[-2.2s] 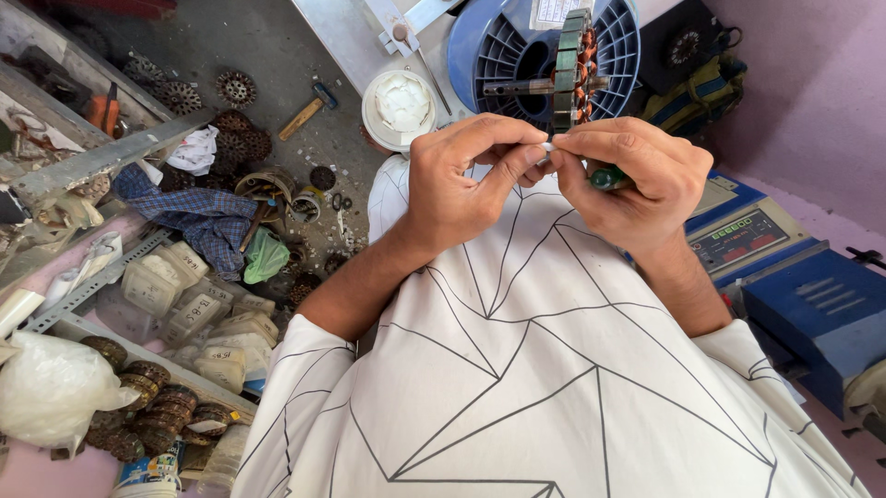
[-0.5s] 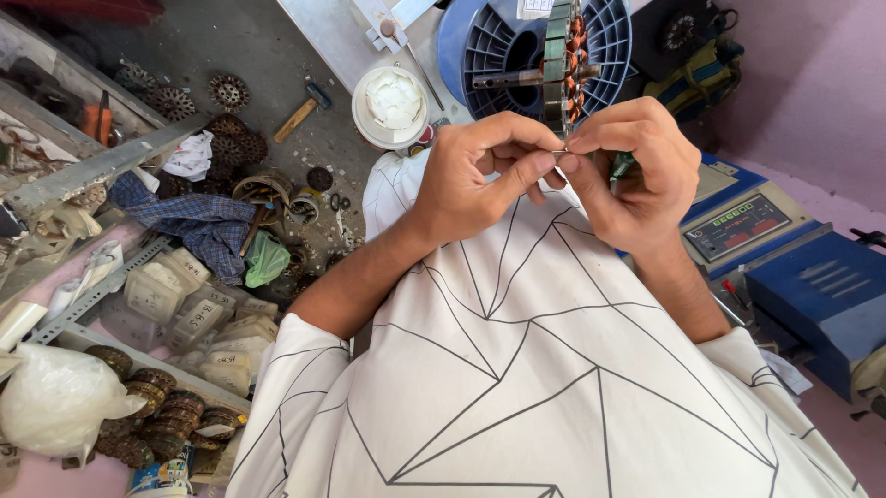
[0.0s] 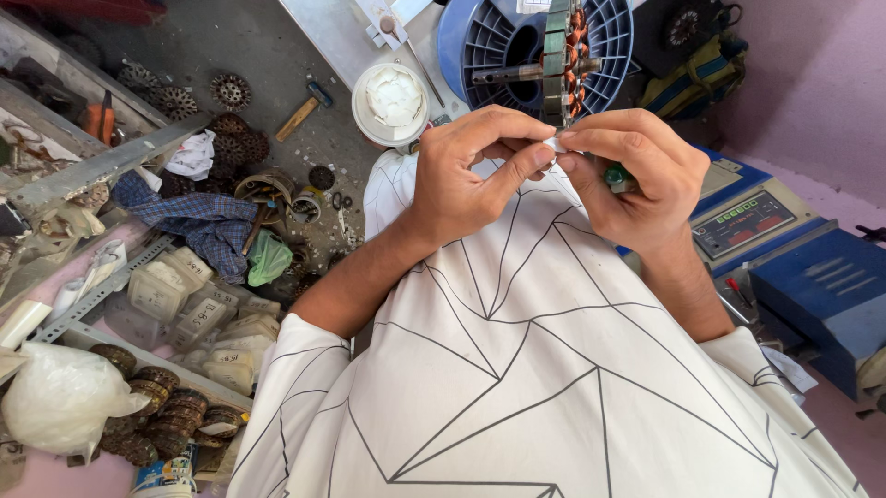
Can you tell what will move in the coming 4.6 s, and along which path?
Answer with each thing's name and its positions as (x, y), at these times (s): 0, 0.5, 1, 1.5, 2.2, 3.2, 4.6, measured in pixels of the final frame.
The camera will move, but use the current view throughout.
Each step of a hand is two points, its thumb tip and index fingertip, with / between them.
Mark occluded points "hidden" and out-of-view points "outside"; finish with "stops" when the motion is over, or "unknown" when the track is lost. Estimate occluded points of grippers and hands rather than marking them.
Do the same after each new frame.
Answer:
green-handled screwdriver: (616, 177) (612, 183) (621, 157) (640, 138) (606, 154) (662, 75) (718, 66)
copper-wound fan stator with shaft: (562, 62) (562, 62) (562, 62) (562, 76) (557, 82) stops
small white insulation paper piece: (555, 144) (557, 143) (568, 138) (580, 94) (572, 91) (578, 101) hidden
left hand: (547, 150)/(546, 131) (543, 147)/(548, 141) (554, 151)/(559, 136) (533, 96)/(562, 29) (554, 104)/(571, 60) (553, 114)/(580, 55) (577, 143)/(581, 42)
right hand: (555, 146)/(570, 136) (564, 147)/(575, 139) (571, 155)/(586, 128) (582, 96)/(593, 86) (572, 99)/(579, 101) (585, 100)/(600, 80) (746, 68)/(780, 43)

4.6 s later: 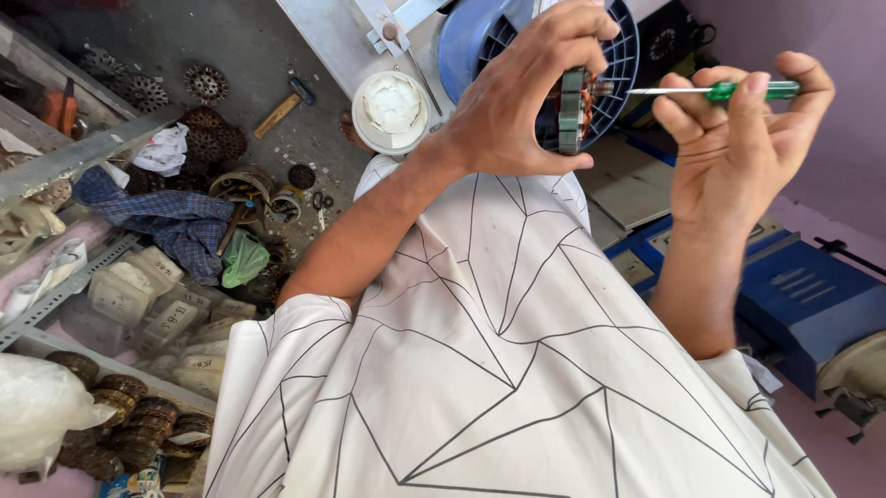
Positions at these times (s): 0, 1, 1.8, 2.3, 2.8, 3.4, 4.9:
green-handled screwdriver: (720, 91) (638, 177) (645, 172) (672, 157) (572, 160) (701, 85) (793, 123)
copper-wound fan stator with shaft: (574, 102) (586, 98) (581, 102) (591, 99) (592, 91) (591, 104) (599, 87)
left hand: (585, 159)/(604, 62) (575, 111)/(605, 63) (572, 123)/(602, 75) (572, 106)/(614, 37) (584, 123)/(606, 79) (585, 122)/(601, 82) (422, 110)/(421, 107)
right hand: (747, 96)/(778, 75) (628, 139)/(668, 209) (619, 139)/(681, 200) (643, 132)/(750, 168) (547, 155)/(510, 186) (669, 79)/(794, 27) (770, 108)/outside

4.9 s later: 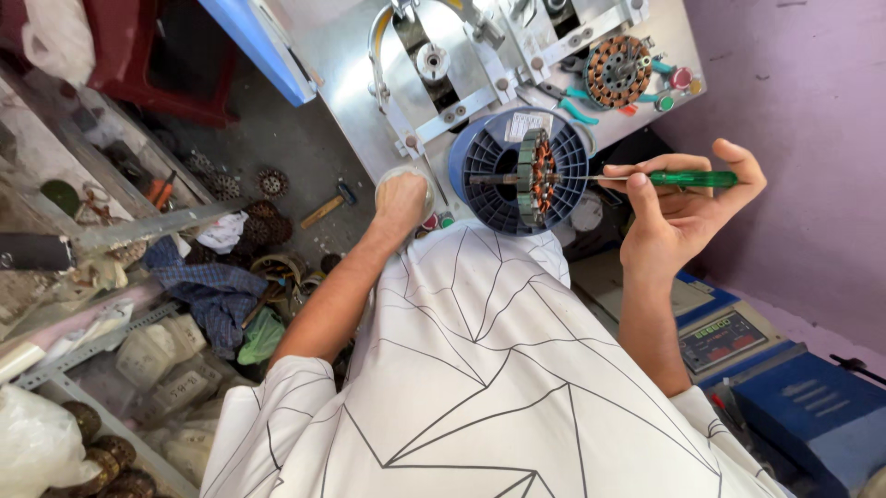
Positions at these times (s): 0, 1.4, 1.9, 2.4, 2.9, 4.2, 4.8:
green-handled screwdriver: (656, 178) (629, 199) (567, 219) (557, 219) (548, 221) (579, 189) (589, 219)
small white insulation paper piece: hidden (425, 172) (518, 196) (517, 191) (510, 195) (538, 170) (543, 189)
left hand: (419, 193)/(418, 191) (422, 170)/(420, 162) (512, 196)/(514, 182) (506, 193)/(508, 178) (502, 189)/(503, 183) (530, 177)/(529, 158) (536, 192)/(538, 177)
right hand: (637, 168)/(714, 154) (600, 177)/(594, 170) (528, 195)/(533, 192) (522, 198)/(529, 187) (519, 192)/(523, 185) (537, 173)/(551, 169) (548, 191)/(555, 185)

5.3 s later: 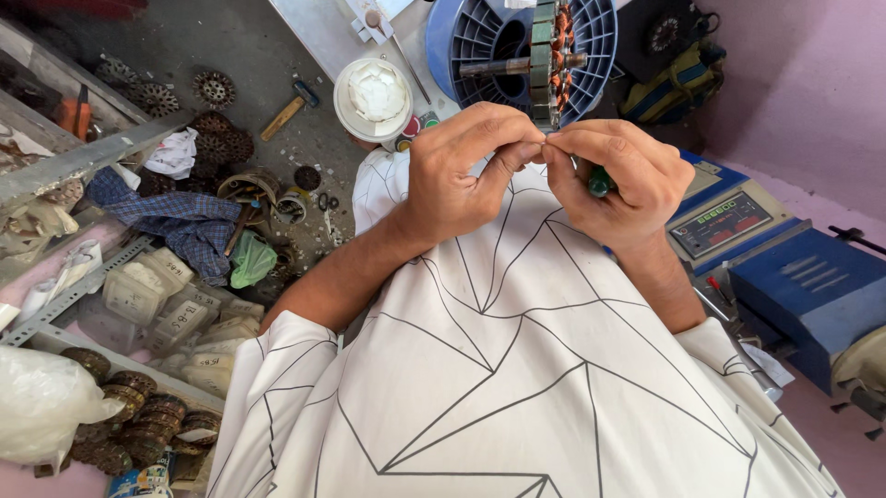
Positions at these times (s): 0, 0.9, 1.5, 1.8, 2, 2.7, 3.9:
green-handled screwdriver: (598, 181) (601, 152) (576, 131) (620, 88) (626, 78) (618, 51) (635, 111)
copper-wound fan stator with shaft: (550, 61) (538, 86) (531, 86) (528, 91) (528, 90) (527, 93) (548, 80)
small white insulation paper piece: (544, 141) (560, 92) (544, 89) (547, 92) (544, 93) hidden hidden
left hand: (536, 142)/(536, 132) (533, 103)/(550, 55) (525, 86)/(548, 56) (524, 90)/(545, 56) (524, 115)/(543, 53) (526, 105)/(547, 40) (547, 150)/(562, 24)
right hand: (552, 136)/(560, 132) (558, 97)/(568, 99) (567, 109)/(551, 96) (553, 96)/(560, 86) (550, 95)/(551, 80) (558, 75)/(569, 64) (606, 95)/(718, 99)

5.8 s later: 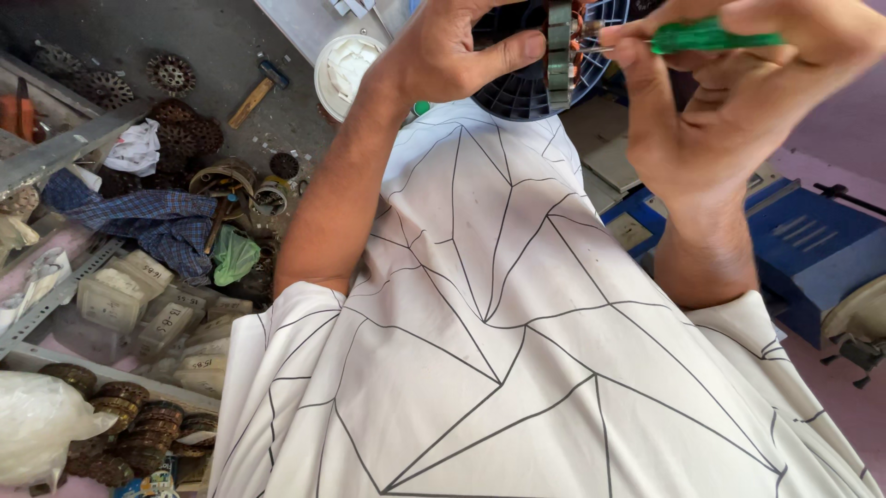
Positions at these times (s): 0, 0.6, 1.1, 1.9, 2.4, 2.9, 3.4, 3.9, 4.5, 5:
green-handled screwdriver: (670, 39) outside (667, 80) (795, 51) (687, 150) (683, 158) (682, 157) (689, 132) (678, 166) (667, 162)
copper-wound fan stator with shaft: (563, 50) (557, 56) (580, 55) (626, 34) stops
small white insulation paper piece: hidden hidden hidden hidden (552, 126) (620, 119) (621, 121) (629, 108) (618, 124) (608, 120)
left hand: (542, 52)/(560, 7) (550, 51)/(580, 9) (555, 55)/outside (395, 92)/(386, 87) (535, 128)/(535, 115) (616, 126)/(616, 104) (607, 119)/(613, 107) (617, 110)/(622, 93) (609, 136)/(612, 118) (590, 126)/(604, 111)
right hand: (636, 43)/(749, 22) (636, 8)/outside (644, 57)/(727, 76) (764, 35)/outside (610, 147)/(624, 120) (621, 124)/(648, 114) (628, 123)/(646, 109) (616, 117)/(646, 107) (615, 114)/(639, 119) (606, 124)/(625, 113)

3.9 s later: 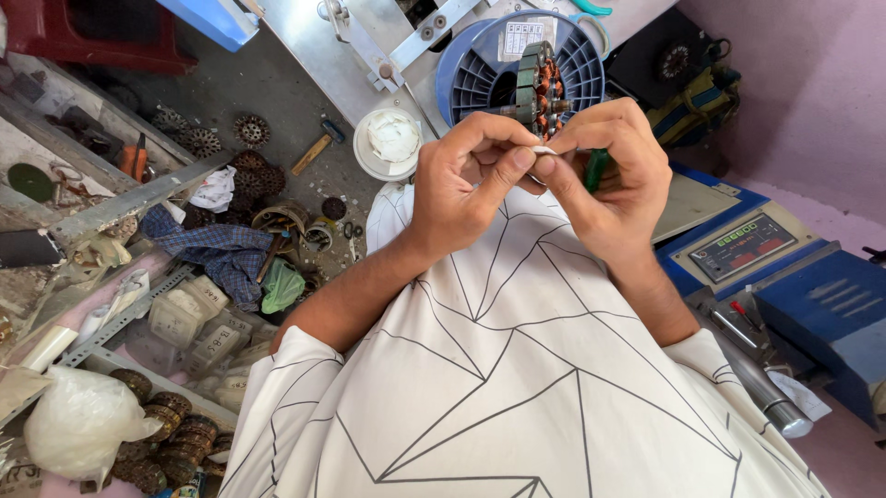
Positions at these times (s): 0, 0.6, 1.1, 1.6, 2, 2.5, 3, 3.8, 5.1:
green-handled screwdriver: (595, 169) (593, 196) (586, 193) (596, 171) (606, 160) (582, 163) (580, 131) (620, 105) (676, 104)
copper-wound fan stator with shaft: (537, 97) (537, 97) (537, 97) (537, 97) (537, 113) (532, 115) (532, 117) (530, 122) (537, 119)
small white insulation paper piece: (544, 149) (541, 163) (535, 160) (540, 157) (555, 122) (545, 121) (540, 117) (550, 129) hidden
left hand: (531, 150)/(536, 138) (534, 172)/(535, 158) (522, 164)/(528, 152) (529, 170)/(532, 141) (528, 130)/(544, 82) (531, 132)/(544, 92) (529, 118)/(544, 83) (530, 138)/(544, 89) (563, 174)/(554, 89)
right hand: (539, 157)/(559, 149) (543, 156)/(556, 158) (539, 164)/(545, 154) (542, 161)/(555, 146) (562, 129)/(566, 123) (545, 123)/(552, 125) (551, 123)/(550, 118) (557, 129)/(560, 108) (696, 109)/(739, 83)

